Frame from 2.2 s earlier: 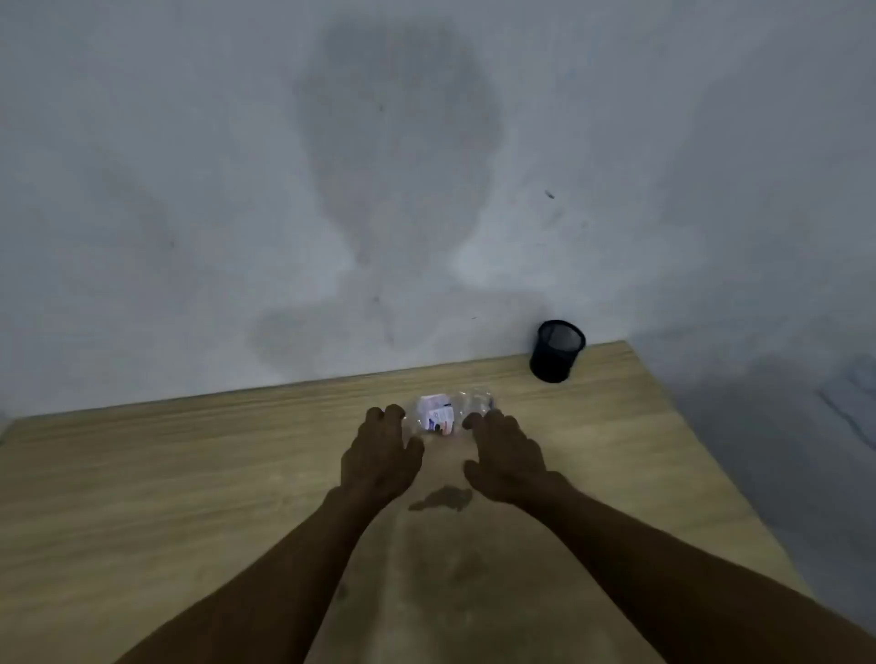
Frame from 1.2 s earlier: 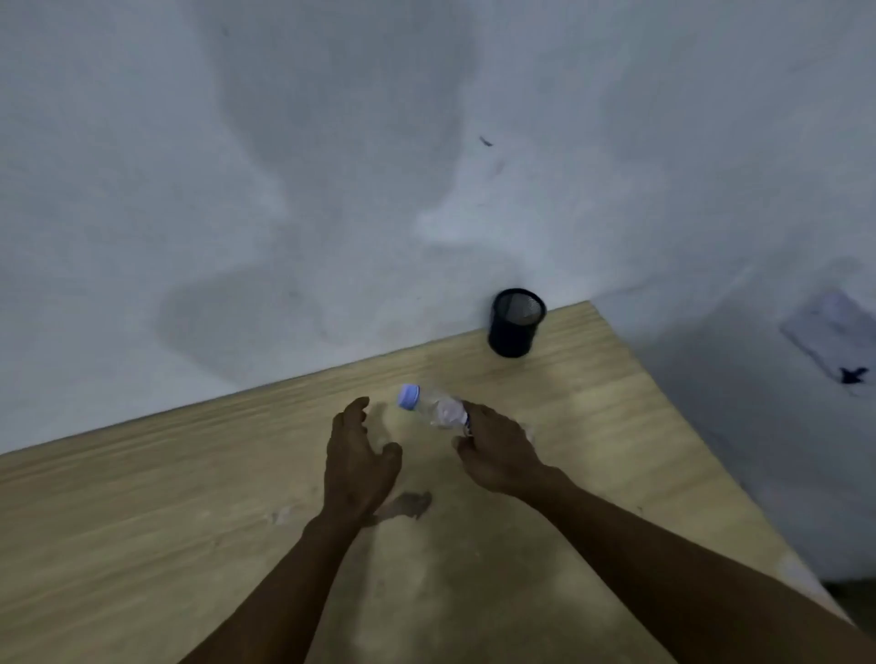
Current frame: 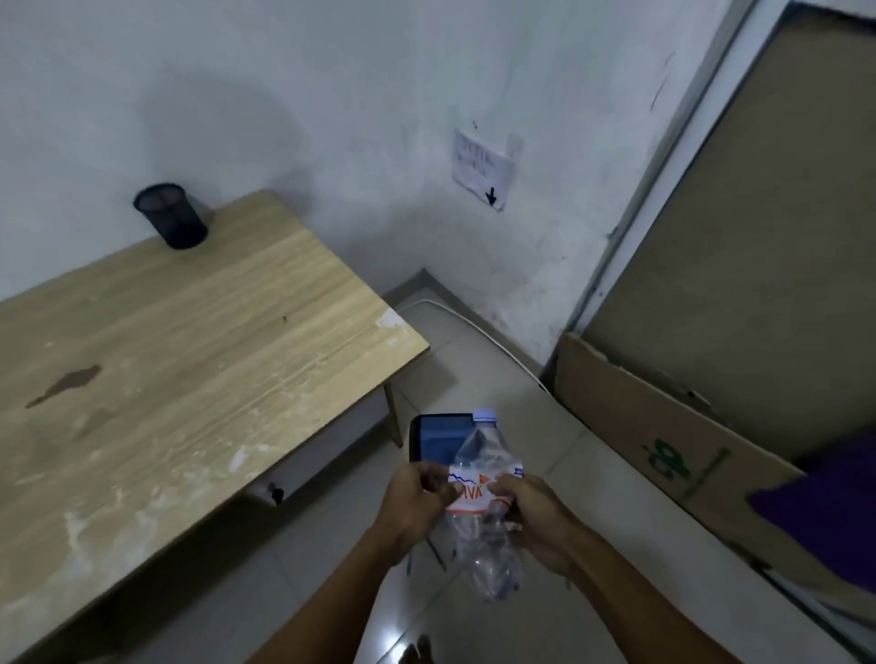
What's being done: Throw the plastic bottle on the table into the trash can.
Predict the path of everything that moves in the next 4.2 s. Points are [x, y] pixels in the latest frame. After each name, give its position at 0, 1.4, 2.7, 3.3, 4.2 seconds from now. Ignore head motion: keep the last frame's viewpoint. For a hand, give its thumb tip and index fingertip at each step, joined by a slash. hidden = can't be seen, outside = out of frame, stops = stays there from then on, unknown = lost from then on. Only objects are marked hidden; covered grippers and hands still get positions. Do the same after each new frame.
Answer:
clear plastic bottle with red-and-white label: [485, 500] [448, 460] hidden hidden hidden
crushed plastic bottle with blue label: hidden [459, 518] [457, 511] [464, 489] [442, 472]
blue trash can swing lid: [443, 438] [447, 418] stops
left hand: [456, 484]/[454, 478] [433, 444]/[430, 420] stops
right hand: [491, 492]/[480, 493] [459, 460]/[462, 457] [472, 521]/[465, 487] [471, 510]/[467, 489] [450, 473]/[453, 450]

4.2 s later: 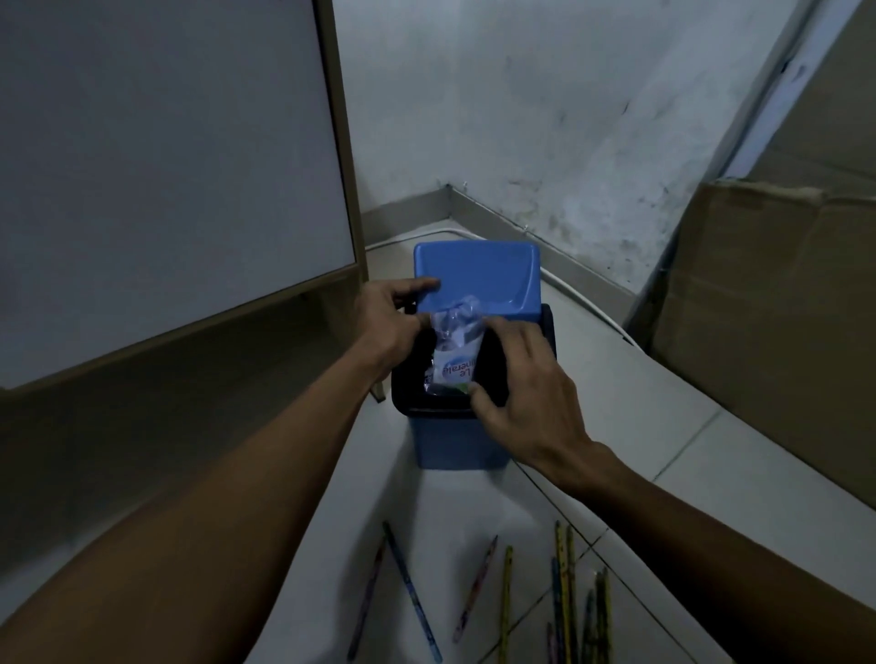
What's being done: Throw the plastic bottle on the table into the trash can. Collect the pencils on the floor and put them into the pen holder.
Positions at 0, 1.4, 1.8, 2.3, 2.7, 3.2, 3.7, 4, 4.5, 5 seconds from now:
blue trash can swing lid: [478, 279] [479, 340] [481, 347] [476, 355] stops
pink pencil: [367, 598] [367, 598] [367, 598] [367, 598] [366, 599] [361, 537] [437, 596] [443, 568] [465, 564] [464, 573]
blue pencil: [412, 591] [412, 591] [412, 591] [412, 591] [412, 591] [404, 596] [445, 622] [453, 563] [472, 560] [467, 578]
yellow pencil: [505, 602] [505, 602] [505, 602] [505, 602] [505, 602] [505, 602] [505, 602] [505, 602] [500, 628] [494, 625]
left hand: [440, 317]/[432, 281] [450, 326]/[435, 292] [453, 334]/[426, 283] [376, 439]/[370, 422] [387, 574]/[369, 581] [362, 525]/[362, 533] [477, 594]/[468, 621] [467, 559]/[467, 579] [484, 554]/[469, 554] [495, 547]/[490, 575]
right hand: [475, 382]/[487, 321] [511, 372]/[545, 321] [515, 385]/[552, 322] [467, 505]/[476, 489] [405, 601]/[432, 585] [420, 595]/[429, 594] [476, 599]/[470, 600] [515, 592]/[512, 589] [501, 622]/[517, 627] [499, 626]/[496, 658]

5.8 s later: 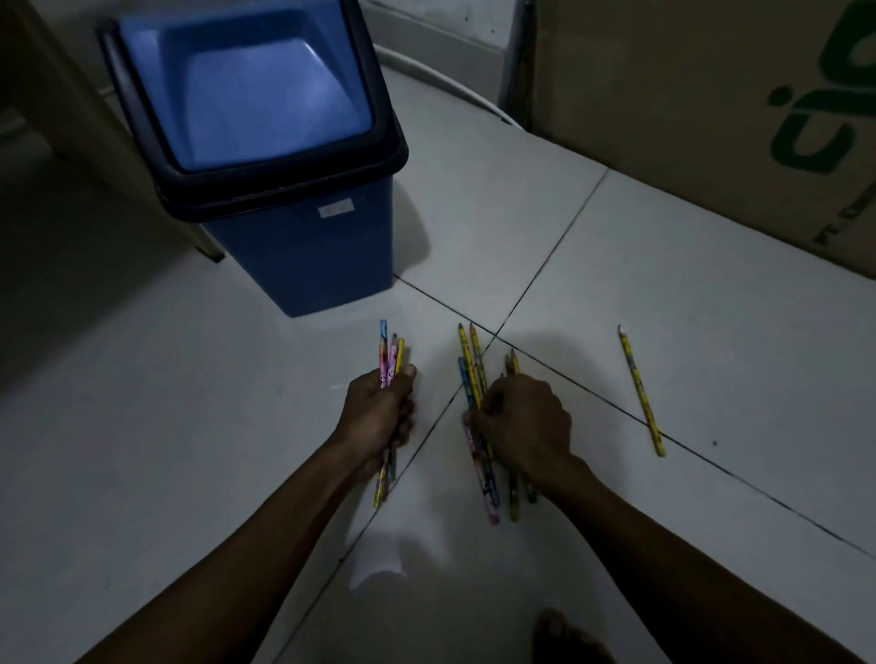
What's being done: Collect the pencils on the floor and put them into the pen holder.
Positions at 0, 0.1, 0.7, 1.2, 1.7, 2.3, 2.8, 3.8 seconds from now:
bunch of pink, blue and yellow pencils: hidden hidden hidden [377, 402] [375, 431] [375, 420] [395, 419] [399, 415]
bunch of yellow and blue pencils: [493, 422] [494, 421] [499, 423] [501, 427] [502, 428] [512, 423] [520, 432] [524, 426]
left hand: [410, 366]/[410, 387] [409, 367]/[407, 389] [409, 369]/[410, 388] [390, 350]/[401, 368] [420, 443]/[391, 436] [403, 390]/[403, 403] [427, 372]/[423, 393] [428, 371]/[421, 391]
right hand: [463, 407]/[481, 414] [465, 406]/[488, 418] [469, 411]/[492, 396] [432, 406]/[448, 422] [465, 402]/[482, 414] [485, 352]/[509, 344] [548, 313]/[539, 324] [501, 388]/[526, 379]

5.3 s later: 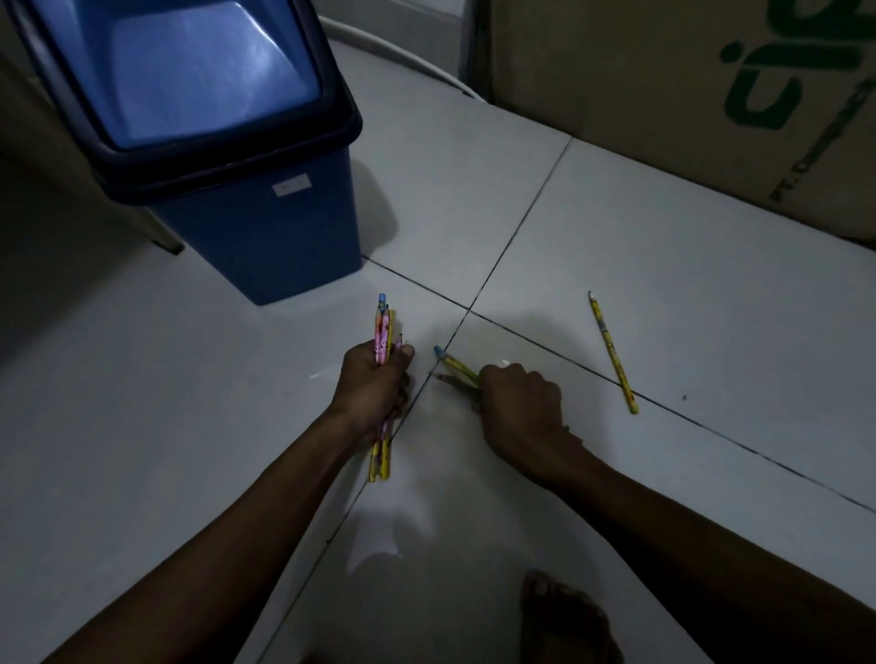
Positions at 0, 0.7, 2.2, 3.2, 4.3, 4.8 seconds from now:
bunch of pink, blue and yellow pencils: [383, 389] [422, 392] [396, 365] hidden hidden hidden
bunch of yellow and blue pencils: [495, 390] [565, 375] [528, 356] hidden hidden hidden
yellow pencil with white tip: [613, 352] [613, 352] [509, 348] hidden hidden hidden
left hand: [408, 345]/[407, 354] [453, 350]/[446, 363] [424, 318]/[420, 330] unknown
right hand: [484, 392]/[485, 384] [552, 337]/[537, 340] [501, 323]/[491, 324] unknown

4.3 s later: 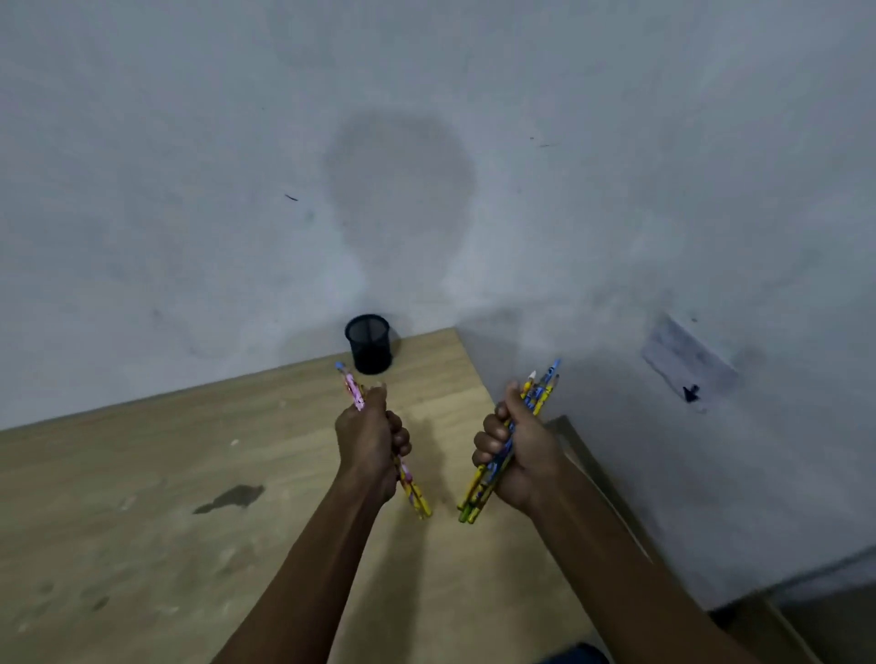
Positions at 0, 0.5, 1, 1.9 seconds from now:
bunch of pink, blue and yellow pencils: [385, 441] [327, 294] [347, 308] [343, 312]
bunch of yellow and blue pencils: [509, 444] [401, 285] [380, 299] [378, 309]
left hand: [384, 387]/[375, 414] [327, 265]/[333, 288] [356, 288]/[359, 308] [352, 301]/[350, 301]
right hand: [510, 378]/[506, 416] [396, 265]/[390, 284] [367, 291]/[360, 300] [360, 313]/[374, 295]

